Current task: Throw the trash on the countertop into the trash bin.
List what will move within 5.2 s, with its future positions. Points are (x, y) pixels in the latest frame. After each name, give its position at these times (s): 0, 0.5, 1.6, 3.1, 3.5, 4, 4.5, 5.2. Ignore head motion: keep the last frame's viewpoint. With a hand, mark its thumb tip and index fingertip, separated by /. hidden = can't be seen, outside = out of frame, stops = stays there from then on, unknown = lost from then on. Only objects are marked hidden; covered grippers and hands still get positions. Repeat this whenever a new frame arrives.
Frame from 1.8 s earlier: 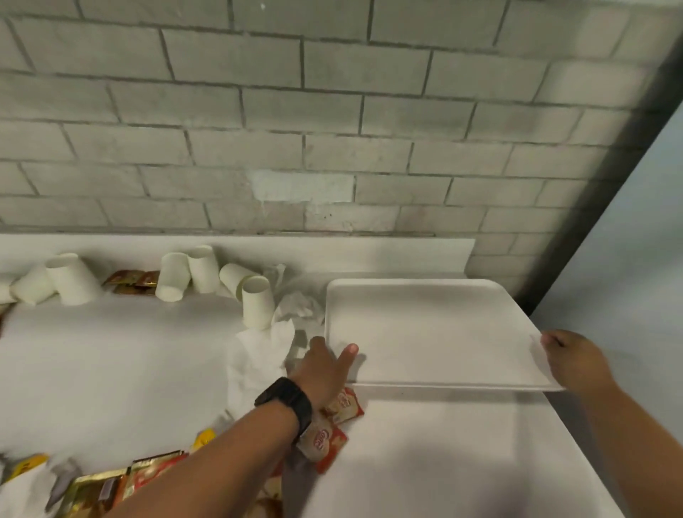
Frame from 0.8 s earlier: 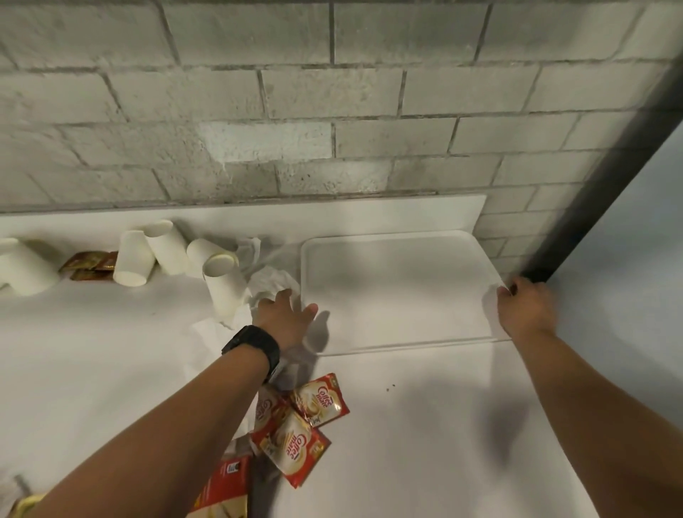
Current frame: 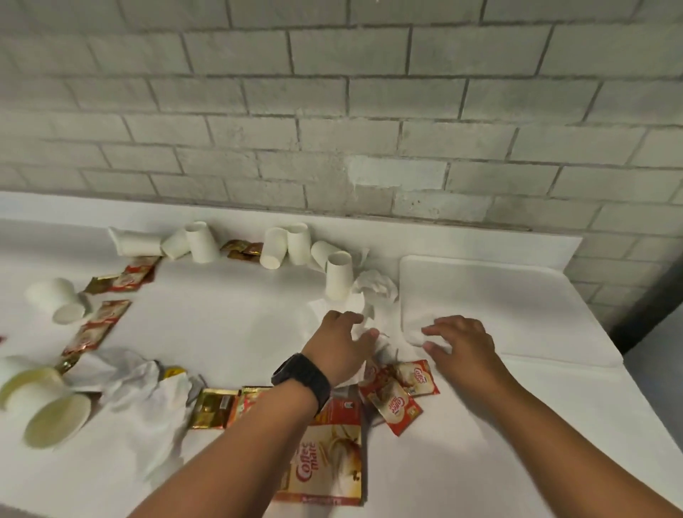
Coffee-mate box: (323, 451) (323, 451) outside outside hidden hidden hidden hidden
red creamer sachets: (250, 403) (250, 403) (255, 421) outside outside hidden hidden hidden
crumpled white tissue: (139, 406) (139, 406) (139, 406) (139, 406) (139, 406) (139, 406) (139, 406) (150, 388)
left hand: (375, 325)/(364, 314) (256, 367)/(254, 353) (253, 467)/(265, 463) outside outside outside outside/(236, 508) (156, 448)/(142, 386)
right hand: (427, 339)/(423, 328) (346, 385)/(343, 375) outside outside outside outside outside outside/(219, 456)

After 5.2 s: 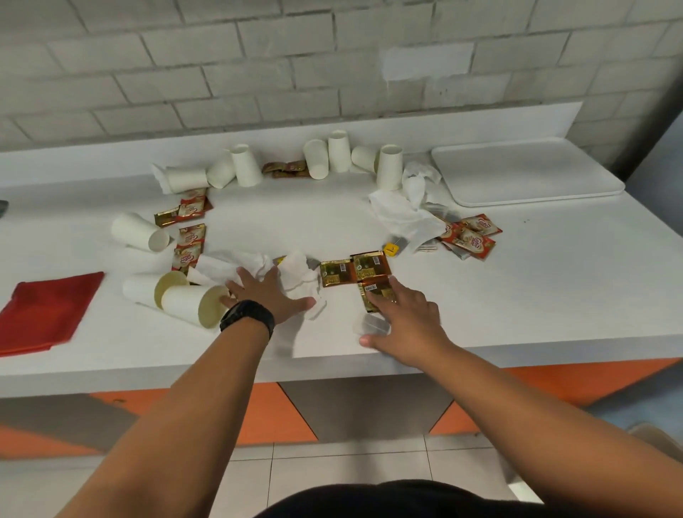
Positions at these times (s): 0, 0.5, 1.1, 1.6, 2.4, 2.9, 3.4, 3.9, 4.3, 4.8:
crumpled white tissue: (272, 273) (281, 268) (335, 235) (495, 276) (642, 436) (658, 462) (636, 501) stops
gold sachet strip with tea bag: (376, 296) (382, 300) (436, 243) (607, 300) outside outside hidden hidden hidden hidden
left hand: (312, 298)/(273, 267) (280, 277)/(289, 268) (309, 248)/(314, 237) (496, 280)/(488, 289) outside outside (662, 453)/(652, 431) (674, 401)/(668, 387) (593, 316)/(603, 308) (454, 236)/(441, 217)
right hand: (359, 335)/(369, 288) (373, 314)/(385, 296) (445, 250)/(450, 232) (634, 323)/(649, 304) outside outside outside (679, 424)/(677, 423) (632, 328)/(627, 330) (493, 252)/(490, 248)

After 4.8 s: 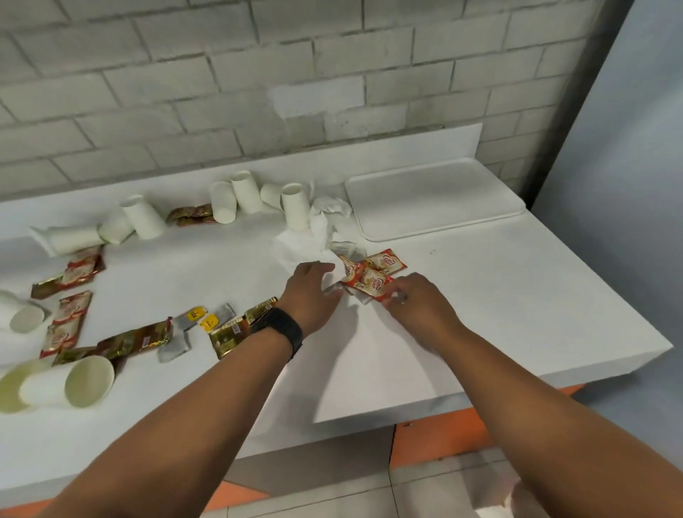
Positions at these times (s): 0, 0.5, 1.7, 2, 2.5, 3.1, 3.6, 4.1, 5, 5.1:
white napkin with tea tag: (307, 252) (309, 257) (514, 356) (576, 436) (553, 491) (556, 508) stops
creamer sachet with tea bag: (370, 281) (359, 286) (585, 368) outside outside hidden hidden hidden hidden hidden
red creamer sachet pair: (385, 263) (385, 263) (385, 263) (385, 263) (385, 263) (385, 263) (385, 263) (385, 263) (378, 286) (379, 288)
left hand: (341, 286)/(332, 264) (338, 294)/(331, 288) (564, 370)/(557, 359) (647, 460)/(617, 437) (630, 506)/(606, 473) outside/(582, 471) (606, 464)/(585, 427) (557, 405)/(548, 381) (346, 304)/(326, 288) (346, 303)/(335, 296)
right hand: (383, 298)/(383, 293) (366, 319)/(374, 295) (607, 404)/(606, 396) outside outside outside (645, 498)/(631, 489) (569, 378)/(557, 374) (358, 310)/(369, 281) (355, 317)/(365, 291)

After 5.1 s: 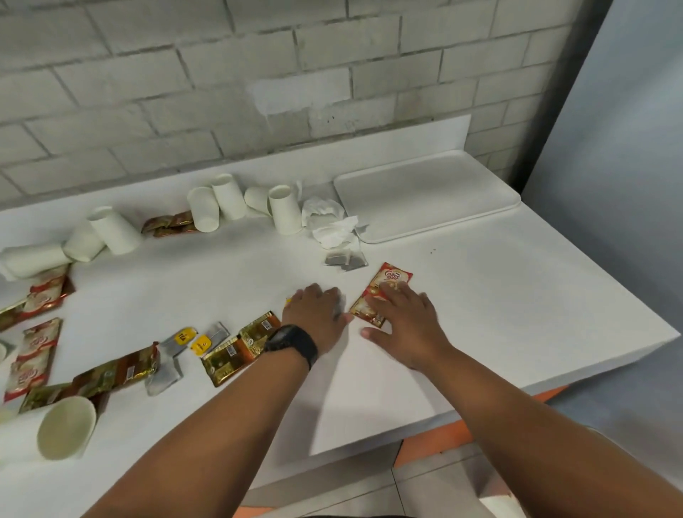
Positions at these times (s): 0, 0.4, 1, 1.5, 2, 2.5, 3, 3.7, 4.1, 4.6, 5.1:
red creamer sachet pair: (381, 293) (395, 293) (415, 323) (539, 332) outside outside outside hidden hidden hidden hidden
tea bags with yellow tag: (291, 300) (297, 297) (344, 310) (483, 352) (664, 485) hidden hidden hidden hidden hidden hidden
gold-backed creamer sachet pair: (241, 347) (241, 347) (241, 347) (241, 347) (241, 347) (241, 347) (241, 347) (241, 347) (263, 336) (277, 327) (279, 319)
grey tea bag: (345, 260) (345, 260) (345, 260) (345, 260) (345, 260) (345, 260) (345, 260) (345, 260) (345, 260) (339, 260) (354, 285)
left hand: (350, 313)/(337, 306) (344, 311)/(343, 298) (346, 310)/(346, 307) (505, 364)/(505, 342) outside/(675, 476) (661, 499)/(620, 459) (652, 439)/(635, 413) (340, 333)/(328, 313) (276, 354)/(264, 329) (280, 339)/(271, 313) (263, 329)/(268, 311)
right hand: (362, 329)/(368, 299) (397, 317)/(388, 308) (421, 330)/(428, 308) (550, 351)/(568, 339) outside outside (642, 429)/(648, 424) (412, 341)/(407, 334) (366, 332)/(362, 323) (346, 281)/(339, 245) (362, 288)/(351, 284)

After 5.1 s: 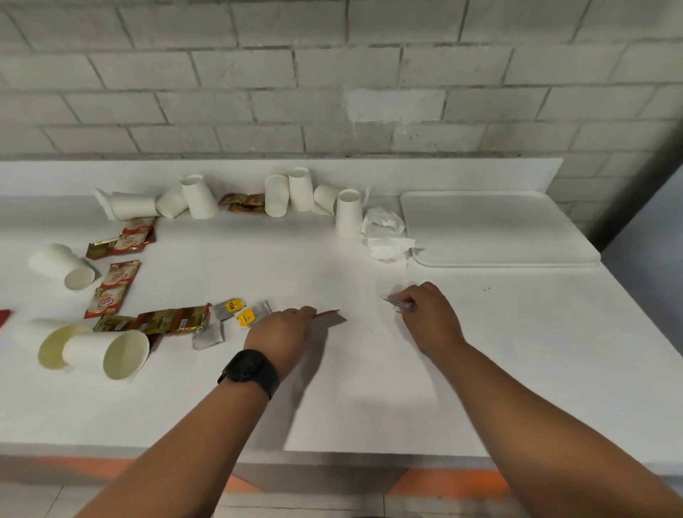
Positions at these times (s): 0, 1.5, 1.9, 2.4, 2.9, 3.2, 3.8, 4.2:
gold-backed creamer sachet pair: (322, 315) outside outside outside hidden hidden hidden hidden
left hand: (306, 320)/(314, 304) outside outside outside (474, 490)/(471, 473) (312, 434)/(320, 420) (183, 384)/(189, 361) (98, 340)/(94, 317)
right hand: (408, 308)/(398, 301) outside outside outside (522, 475)/(512, 474) (384, 415)/(375, 416) (281, 377)/(275, 377) (255, 328)/(252, 333)

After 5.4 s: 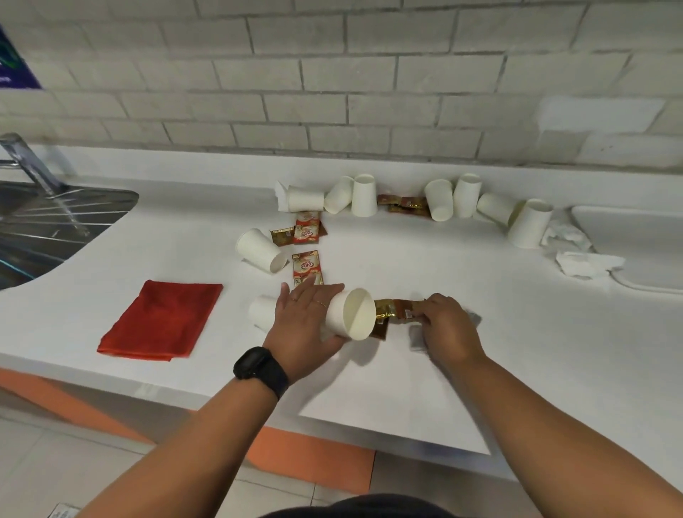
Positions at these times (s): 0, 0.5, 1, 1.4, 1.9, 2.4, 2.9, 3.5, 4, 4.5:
white paper cup: (347, 313) (387, 315) (536, 357) outside outside outside outside hidden hidden hidden
creamer sachet strip with tea bag: (397, 311) (448, 257) (633, 293) outside outside outside outside hidden hidden hidden
left hand: (351, 334)/(339, 284) (391, 337)/(382, 285) (539, 383)/(538, 320) outside outside outside outside outside (567, 406)/(564, 385) (349, 331)/(327, 279)
right hand: (424, 322)/(411, 316) (469, 288)/(467, 279) (634, 339)/(637, 326) outside outside outside outside outside (641, 411)/(632, 412) (428, 355)/(425, 343)

